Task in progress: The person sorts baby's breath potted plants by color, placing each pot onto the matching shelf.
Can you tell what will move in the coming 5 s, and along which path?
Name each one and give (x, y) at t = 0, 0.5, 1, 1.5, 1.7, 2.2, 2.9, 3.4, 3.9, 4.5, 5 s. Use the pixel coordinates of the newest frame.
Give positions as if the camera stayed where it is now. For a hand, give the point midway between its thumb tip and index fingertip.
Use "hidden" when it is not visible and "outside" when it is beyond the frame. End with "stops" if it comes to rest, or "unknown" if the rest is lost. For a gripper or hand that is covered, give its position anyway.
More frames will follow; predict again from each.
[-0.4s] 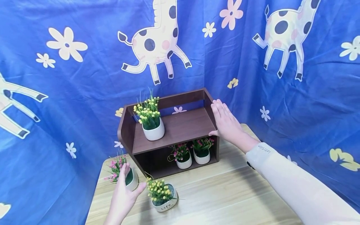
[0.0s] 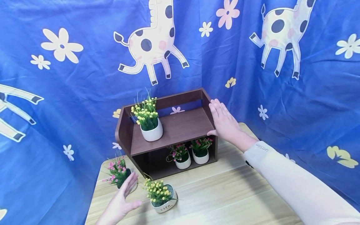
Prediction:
yellow baby's breath in white pot: (162, 197) (162, 197) (162, 197) (162, 197) (162, 197) (162, 197) (162, 196) (166, 198) (169, 196) (170, 194) (171, 193)
left hand: (128, 187) (136, 196) (136, 196) (136, 194) (138, 194) (133, 199) (141, 203) (146, 204) (152, 204) (157, 202) (161, 200)

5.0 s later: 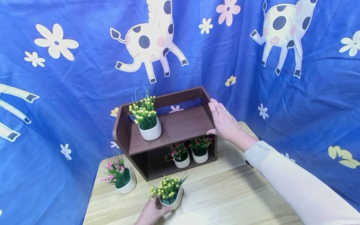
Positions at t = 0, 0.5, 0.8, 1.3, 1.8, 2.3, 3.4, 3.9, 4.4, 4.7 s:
yellow baby's breath in white pot: (170, 193) (171, 192) (171, 193) (171, 189) (172, 179) (171, 169) (178, 145) (180, 131) (180, 125) (180, 122)
left hand: (160, 200) (159, 201) (160, 202) (160, 199) (161, 189) (161, 179) (168, 152) (171, 142) (171, 134) (170, 130)

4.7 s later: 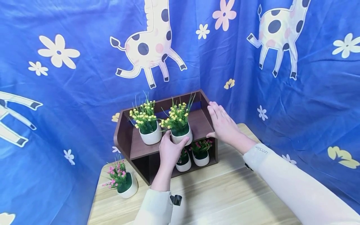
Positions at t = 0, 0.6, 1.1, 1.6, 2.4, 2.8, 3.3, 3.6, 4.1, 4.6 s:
yellow baby's breath in white pot: (179, 125) (181, 124) (181, 121) (182, 119) stops
left hand: (170, 133) (169, 134) (170, 131) (171, 127) (169, 126) (164, 130) (149, 146) (136, 156) (120, 180) (100, 191)

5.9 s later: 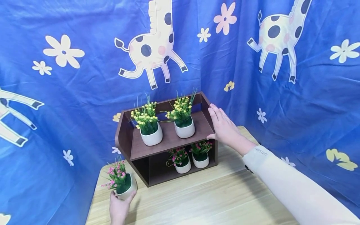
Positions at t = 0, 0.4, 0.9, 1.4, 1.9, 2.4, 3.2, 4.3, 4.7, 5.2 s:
pink baby's breath in white pot: (123, 181) (122, 181) (123, 181) (123, 181) (123, 181) (124, 182) (130, 190) (146, 190) (154, 185) (159, 176)
left hand: (113, 192) (114, 190) (112, 191) (113, 190) (113, 191) (113, 191) (118, 200) (133, 201) (141, 196) (146, 184)

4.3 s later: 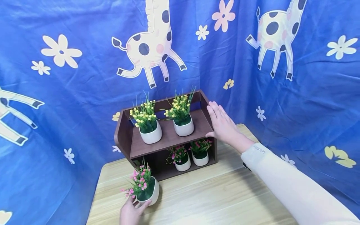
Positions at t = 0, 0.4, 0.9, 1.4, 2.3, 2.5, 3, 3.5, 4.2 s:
pink baby's breath in white pot: (145, 187) (152, 182) (157, 173) (159, 170) (159, 165) stops
left hand: (133, 198) (141, 193) (146, 182) (149, 176) (151, 171) (150, 170) (150, 169) (150, 169) (145, 171)

